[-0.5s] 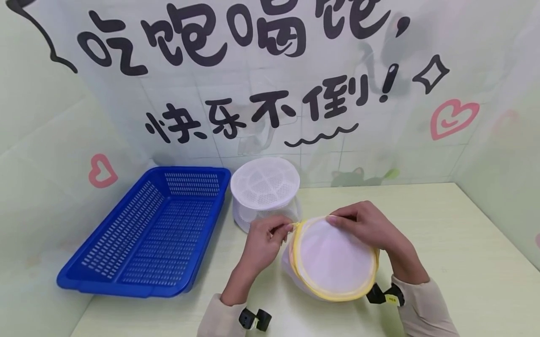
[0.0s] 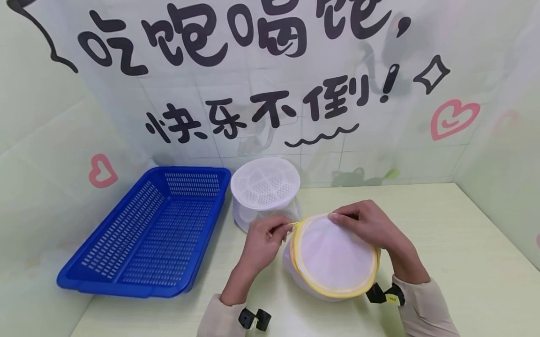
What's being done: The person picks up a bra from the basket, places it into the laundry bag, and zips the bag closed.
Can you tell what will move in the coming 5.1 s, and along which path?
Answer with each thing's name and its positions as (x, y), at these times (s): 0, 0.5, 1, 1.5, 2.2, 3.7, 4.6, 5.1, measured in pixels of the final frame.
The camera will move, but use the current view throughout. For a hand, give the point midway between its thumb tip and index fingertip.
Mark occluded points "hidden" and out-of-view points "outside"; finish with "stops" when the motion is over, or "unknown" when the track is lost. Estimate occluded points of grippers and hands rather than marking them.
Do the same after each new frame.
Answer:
white mesh laundry bag with yellow zipper: (333, 258) (334, 256) (335, 253) (336, 252) (337, 250) (338, 247) (320, 260) (317, 267)
left hand: (284, 228) (284, 228) (283, 227) (284, 228) (284, 228) (285, 228) (277, 219) (279, 221)
right hand: (322, 220) (324, 216) (326, 212) (327, 212) (329, 210) (332, 208) (315, 221) (305, 226)

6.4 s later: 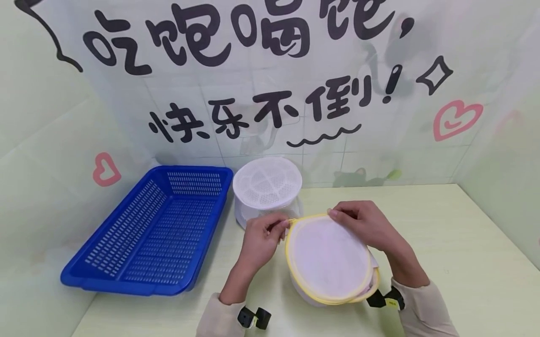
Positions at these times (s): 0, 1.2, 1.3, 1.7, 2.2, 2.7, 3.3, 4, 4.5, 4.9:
white mesh laundry bag with yellow zipper: (331, 261) (319, 270) (318, 270) (322, 270) (323, 268) (326, 265) (330, 261) stops
right hand: (323, 218) (302, 229) (302, 229) (307, 227) (310, 225) (313, 221) (318, 217) unknown

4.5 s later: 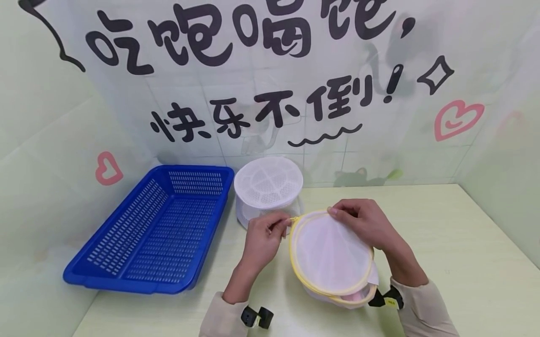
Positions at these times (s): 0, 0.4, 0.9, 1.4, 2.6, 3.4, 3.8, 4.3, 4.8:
white mesh laundry bag with yellow zipper: (333, 258) (333, 258) (335, 256) (335, 255) (338, 252) (339, 250) stops
right hand: (322, 215) (322, 214) (325, 213) (326, 212) (329, 209) (330, 209) (332, 208) stops

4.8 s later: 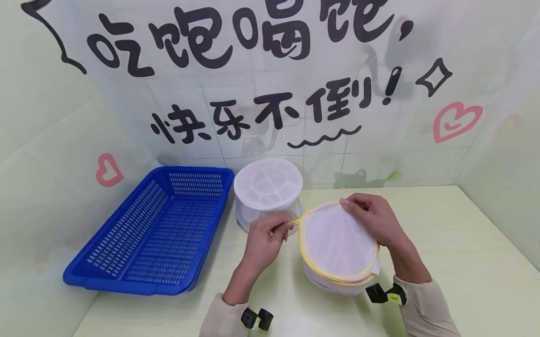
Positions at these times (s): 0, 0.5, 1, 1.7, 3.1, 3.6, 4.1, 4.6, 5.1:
white mesh laundry bag with yellow zipper: (339, 247) (340, 246) (339, 246) (341, 245) (340, 242) (341, 242) (341, 240) (329, 247) (324, 257)
right hand: (334, 206) (334, 206) (334, 205) (336, 204) (340, 200) (339, 200) (342, 199) (337, 213) (318, 220)

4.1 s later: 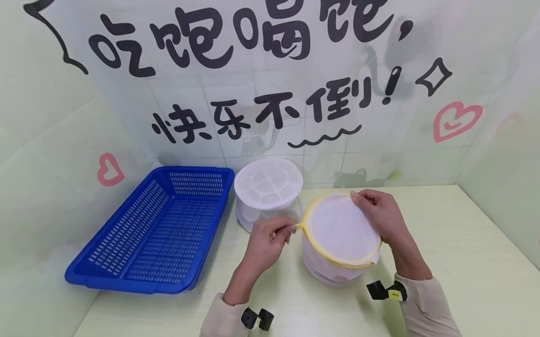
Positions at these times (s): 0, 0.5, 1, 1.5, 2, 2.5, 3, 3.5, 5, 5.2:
white mesh laundry bag with yellow zipper: (341, 239) (329, 246) (324, 256) (328, 254) (332, 254) (337, 250) (341, 248) (342, 247) (345, 242) (345, 242)
right hand: (342, 198) (337, 212) (318, 219) (319, 213) (323, 213) (329, 209) (333, 207) (335, 207) (341, 201) (341, 201)

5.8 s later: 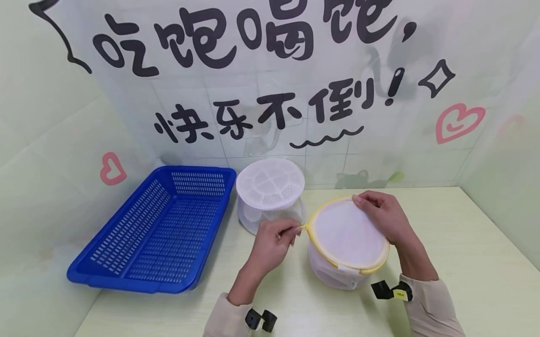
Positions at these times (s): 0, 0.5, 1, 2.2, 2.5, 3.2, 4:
right hand: (345, 200) (345, 200) (348, 198) (351, 194) stops

